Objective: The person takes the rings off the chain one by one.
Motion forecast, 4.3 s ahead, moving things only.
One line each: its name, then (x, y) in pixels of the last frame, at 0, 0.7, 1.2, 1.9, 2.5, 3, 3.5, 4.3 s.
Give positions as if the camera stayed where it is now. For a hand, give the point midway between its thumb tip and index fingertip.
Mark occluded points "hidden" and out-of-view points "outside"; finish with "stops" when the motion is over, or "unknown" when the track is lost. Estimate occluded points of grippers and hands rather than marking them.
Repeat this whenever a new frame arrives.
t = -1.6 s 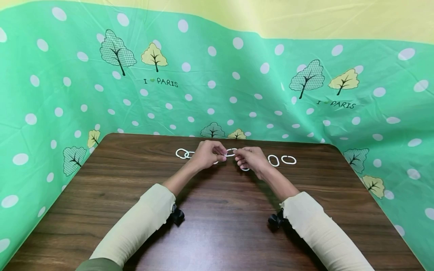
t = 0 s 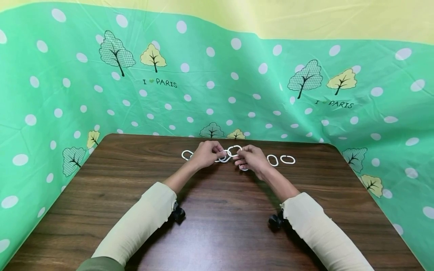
white plastic ring: (235, 151) (234, 156) (233, 158) (236, 159) (253, 151) (262, 149) (261, 152) hidden
left hand: (232, 154) (230, 153) (229, 154) stops
right hand: (244, 152) (242, 152) (241, 155) (245, 157) (262, 149) (271, 148) (272, 150) (241, 153)

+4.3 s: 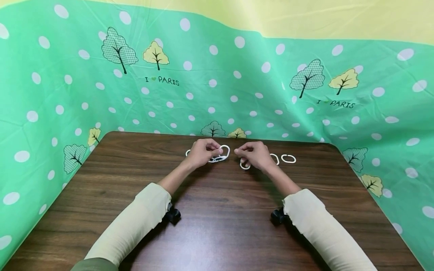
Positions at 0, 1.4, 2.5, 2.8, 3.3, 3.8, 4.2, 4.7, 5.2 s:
white plastic ring: (224, 151) (226, 151) (227, 156) (227, 154) (229, 155) (232, 156) (232, 158) stops
right hand: (242, 152) (235, 154) (236, 157) (236, 156) (237, 156) (240, 157) (240, 159) (242, 160) (234, 150)

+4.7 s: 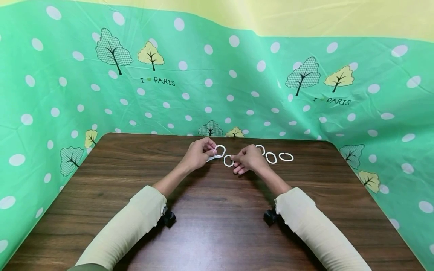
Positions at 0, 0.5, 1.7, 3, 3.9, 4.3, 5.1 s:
white plastic ring: (220, 151) (222, 152) (224, 155) (225, 157) (243, 145) (243, 147) (242, 148)
left hand: (223, 151) (226, 152) (224, 162) (224, 153) stops
right hand: (239, 160) (231, 150) (233, 153) (234, 160) (253, 147) (253, 148) (249, 151)

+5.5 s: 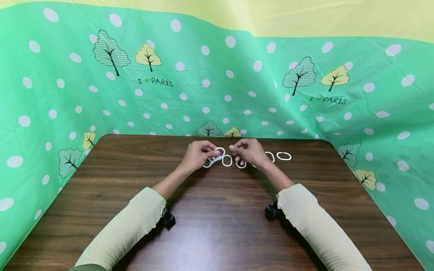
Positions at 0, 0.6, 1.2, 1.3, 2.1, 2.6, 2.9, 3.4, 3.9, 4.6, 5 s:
white plastic ring: (220, 153) (220, 154) (220, 154) (220, 154) (219, 151) (216, 150) (220, 145) (228, 148) stops
white plastic ring: (216, 158) (216, 160) (216, 160) (215, 161) (216, 158) (215, 158) (213, 159) (216, 157) (217, 152) (218, 147) (218, 147)
white plastic ring: (207, 163) (207, 163) (208, 164) (209, 164) (211, 164) (214, 163) (211, 165) (213, 164) (217, 159) stops
left hand: (225, 152) (226, 154) (220, 165) (218, 166) (220, 159) (219, 159) (218, 159) (220, 157) (219, 154) (219, 151) (221, 156)
right hand: (237, 149) (227, 153) (231, 152) (232, 152) (229, 154) (227, 152) (231, 147) (238, 148) (231, 152) (226, 152) (225, 151)

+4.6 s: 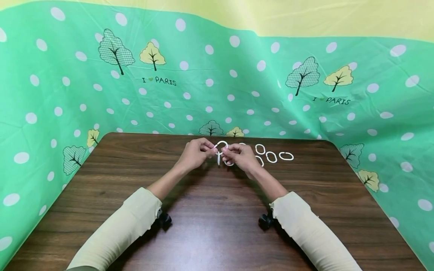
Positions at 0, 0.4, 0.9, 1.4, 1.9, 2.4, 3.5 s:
white plastic ring: (221, 147) (221, 147) (225, 147) (226, 149) (221, 152) (223, 155) (216, 165)
white plastic ring: (219, 158) (217, 157) (214, 151) (214, 152) (214, 148) (209, 148) (203, 159)
left hand: (222, 150) (223, 155) (219, 148) (218, 150) (218, 148) (212, 150) (205, 162)
right hand: (229, 151) (228, 151) (232, 149) (233, 149) (228, 154) (230, 156) (232, 167)

